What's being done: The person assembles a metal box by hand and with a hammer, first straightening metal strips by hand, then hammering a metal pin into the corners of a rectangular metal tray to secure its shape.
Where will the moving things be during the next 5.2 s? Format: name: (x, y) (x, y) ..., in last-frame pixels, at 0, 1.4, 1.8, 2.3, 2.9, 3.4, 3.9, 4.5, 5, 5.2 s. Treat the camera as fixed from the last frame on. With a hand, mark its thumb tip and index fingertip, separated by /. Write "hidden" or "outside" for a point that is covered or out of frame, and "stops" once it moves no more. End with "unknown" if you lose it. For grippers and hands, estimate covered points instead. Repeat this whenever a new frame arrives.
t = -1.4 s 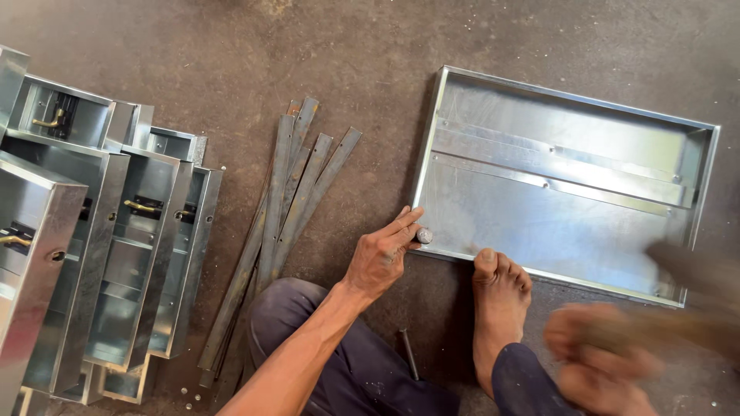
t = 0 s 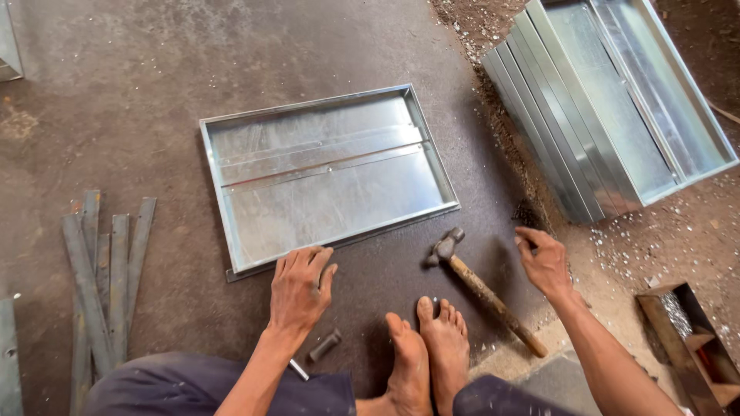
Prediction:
ball-peen hammer with wooden handle: (480, 289) (480, 289) (480, 289) (480, 289) (479, 277) (472, 259) (461, 258) (518, 212) (533, 229) (483, 249)
rectangular galvanized metal tray: (327, 176) (357, 183) (338, 148) (358, 204) (339, 174) stops
flat dark metal strip: (347, 242) (331, 121) (339, 123) (406, 252) (377, 236) stops
thin silver punch pin: (298, 370) (298, 370) (298, 370) (298, 370) (298, 370) (340, 211) (356, 190) (389, 200) (395, 206) (383, 206)
left hand: (331, 269)/(327, 253) (329, 144)/(304, 134) (336, 138)/(311, 134) (380, 284)/(378, 256) (305, 338)/(327, 312) (357, 211)/(356, 203) (363, 198)/(353, 185) (387, 212)/(393, 206) (386, 217)/(394, 212) (384, 214)/(388, 211)
right hand: (517, 238)/(515, 231) (372, 101)/(374, 97) (382, 100)/(386, 91) (440, 240)/(422, 240) (465, 288)/(475, 271) (489, 299)/(487, 296) (468, 271)/(472, 278) (519, 257)/(511, 272) (512, 253)/(507, 269) (495, 275)/(500, 297)

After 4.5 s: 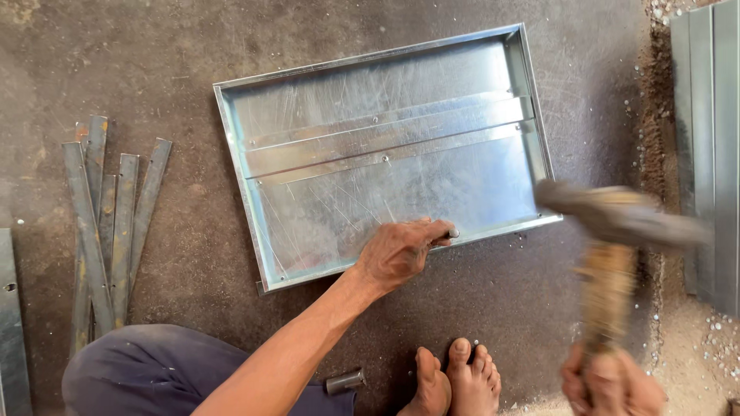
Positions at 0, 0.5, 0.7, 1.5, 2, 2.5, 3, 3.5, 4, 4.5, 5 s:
ball-peen hammer with wooden handle: (607, 277) (636, 328) (544, 306) (513, 338) (509, 319) (505, 304) (503, 291) (542, 320) (542, 320) (538, 292) (535, 265)
rectangular galvanized metal tray: (385, 156) (385, 156) (385, 156) (385, 156) (385, 156) (385, 156) (385, 156) (385, 156) outside (383, 29) (383, 29)
rectangular galvanized metal tray: outside outside outside outside outside outside outside outside outside (572, 156) (425, 163)
flat dark metal strip: (416, 267) (416, 267) (416, 267) (416, 267) (416, 267) (416, 267) (416, 267) (416, 267) outside (391, 49) (391, 49)
flat dark metal strip: (90, 237) (90, 237) (90, 237) (90, 237) (90, 237) (90, 237) (90, 237) (90, 237) (90, 237) (90, 237) (96, 252)
thin silver punch pin: (449, 235) (453, 242) (437, 238) (451, 366) stops
short thick steel punch: (345, 381) (345, 381) (345, 381) (432, 244) (447, 244) (450, 244) (449, 244) (432, 316) stops
left hand: (438, 237)/(449, 230) (435, 239)/(446, 236) (433, 237)/(439, 234) (423, 257)/(442, 242) (422, 243)/(443, 234) (428, 243)/(450, 236) (424, 242)/(442, 241) (413, 250)/(411, 247) outside (432, 236)/(429, 211) (95, 269)/(61, 269)
right hand: (597, 362)/(574, 366) (596, 367)/(574, 373) (551, 359)/(544, 382) (512, 382)/(516, 402) (435, 375)/(454, 378) (427, 372)/(450, 365) (425, 369)/(451, 355) (466, 342)/(486, 327) outside (540, 293)/(533, 278) (495, 298)/(526, 268)

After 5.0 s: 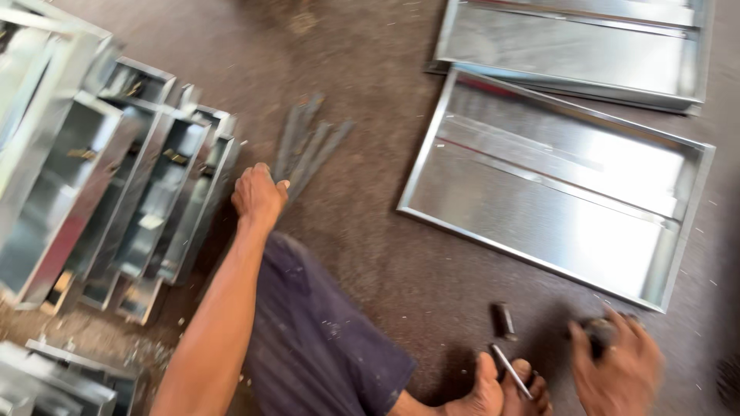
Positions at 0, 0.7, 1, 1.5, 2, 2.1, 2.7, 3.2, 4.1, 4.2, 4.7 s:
ball-peen hammer with wooden handle: (601, 341) outside outside outside (530, 272) (514, 235) (485, 249) outside outside stops
rectangular galvanized metal tray: (557, 185) (557, 185) (557, 185) (557, 185) (552, 201) (550, 202) (532, 209) stops
flat dark metal strip: (277, 173) (396, 214) (500, 279) (510, 293) (510, 293) (510, 293) (510, 293) (510, 293) (525, 306) (517, 302) (517, 298)
left hand: (288, 178)/(270, 169) (426, 213)/(456, 219) (560, 299)/(572, 307) (450, 228)/(452, 207) (457, 130)/(452, 117) (455, 130)/(450, 119) (443, 131)/(439, 123) (415, 242)/(417, 235) (397, 271)/(404, 253) (397, 271)/(404, 255) (404, 262)/(408, 246)
right hand: (569, 335)/(605, 319) outside/(613, 413) (605, 408)/(626, 408) outside (549, 304)/(561, 280) (525, 240)/(526, 226) (513, 265)/(512, 248) outside (472, 286)/(474, 272) (431, 259)/(429, 237) (452, 285)/(450, 263)

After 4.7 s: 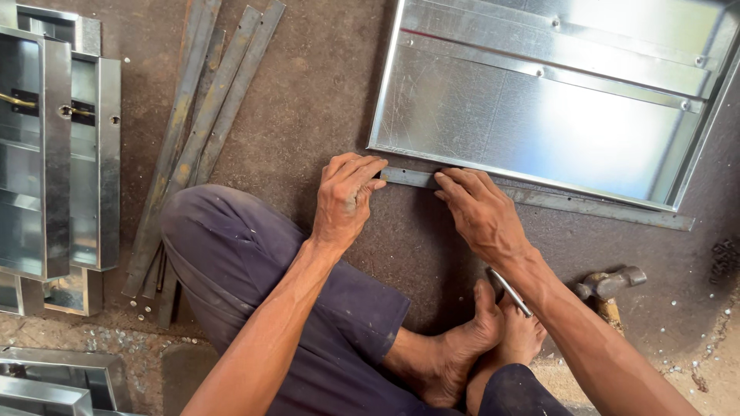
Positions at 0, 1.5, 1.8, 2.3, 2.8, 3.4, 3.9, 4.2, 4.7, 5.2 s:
rectangular galvanized metal tray: (549, 79) (549, 79) (549, 79) (549, 79) (549, 79) (549, 79) (550, 75) (550, 74) (550, 73) (552, 57)
flat dark metal strip: (526, 196) (504, 188) (508, 184) (517, 179) (521, 181) (532, 181) (530, 184) (530, 180) (530, 179) (545, 187)
left hand: (384, 180)/(386, 161) (376, 150)/(354, 142) (375, 146)/(355, 139) (375, 146)/(354, 138) (379, 157)/(369, 112) (385, 149)/(409, 116) (389, 147)/(395, 130) (383, 139)/(398, 132) (384, 141)/(396, 131) (411, 162)/(435, 146)
right hand: (447, 200)/(441, 174) (654, 226)/(676, 221) (664, 225)/(669, 218) (669, 221)/(679, 214) (663, 222)/(676, 216) (680, 222)/(697, 212) (675, 217)/(666, 204) (678, 221)/(667, 199) (676, 221)/(667, 202) (664, 249)/(678, 228)

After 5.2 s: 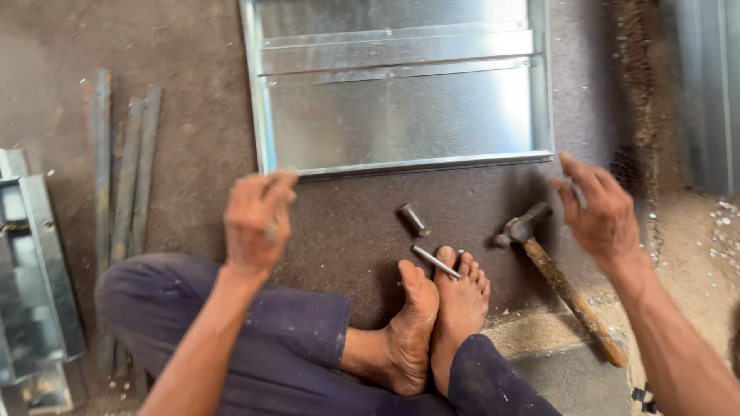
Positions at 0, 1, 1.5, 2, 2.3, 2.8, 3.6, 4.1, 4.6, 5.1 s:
ball-peen hammer with wooden handle: (555, 277) (603, 189) (645, 168) (679, 193) outside (595, 226) (582, 228) (648, 249) (736, 277) outside
thin silver punch pin: (436, 262) (531, 96) (541, 127) (545, 141) (547, 139) (535, 166) (526, 236) stops
short thick steel punch: (414, 220) (414, 220) hidden hidden hidden hidden (536, 144) (537, 141) (547, 140) (551, 140)
left hand: (285, 190)/(294, 170) (550, 95)/(552, 75) (535, 122)/(558, 113) (539, 128)/(558, 121) (537, 127)/(561, 118) (544, 149)/(550, 152) (530, 122)/(559, 114) (526, 128)/(555, 113) (537, 130)/(564, 117) (537, 132)/(557, 122)
right hand: (558, 183)/(559, 160) (583, 262)/(572, 264) (613, 246)/(596, 269) (607, 254)/(599, 272) (594, 266)/(589, 284) (582, 288)/(576, 306) (573, 291)/(568, 311) outside (612, 285)/(603, 291) (585, 273)/(575, 289)

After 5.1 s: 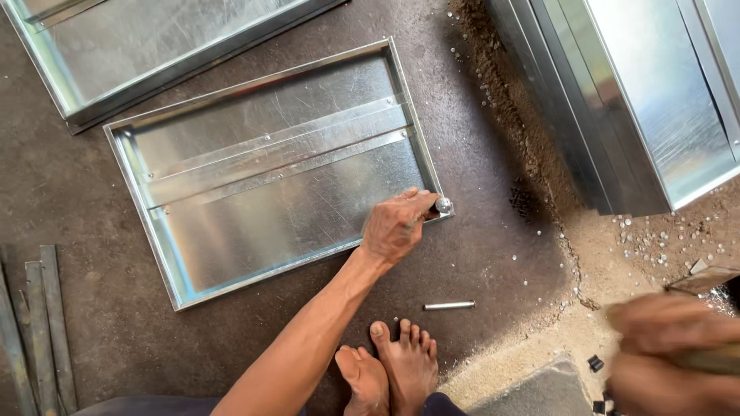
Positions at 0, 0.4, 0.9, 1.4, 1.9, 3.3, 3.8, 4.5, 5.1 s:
ball-peen hammer with wooden handle: (711, 361) (533, 301) (467, 283) (353, 251) (273, 280) (263, 289) (395, 215) (474, 204) (407, 235)
thin silver punch pin: (449, 305) (449, 305) (297, 321) (105, 342) (97, 328) (222, 279) (209, 268) (247, 372) (247, 372)
short thick steel punch: (442, 206) (411, 234) (430, 324) (389, 303) (341, 279) (341, 279) (341, 279) (219, 287) (70, 296)
left hand: (423, 207)/(437, 196) (416, 253)/(410, 240) (434, 337)/(436, 325) (85, 367)/(85, 348) (60, 350)/(62, 334) (170, 302)/(169, 286) (145, 298)/(144, 289) (414, 270)/(419, 264) (126, 300)/(114, 258)
right hand: (507, 324)/(506, 338) (543, 357)/(537, 380) unknown

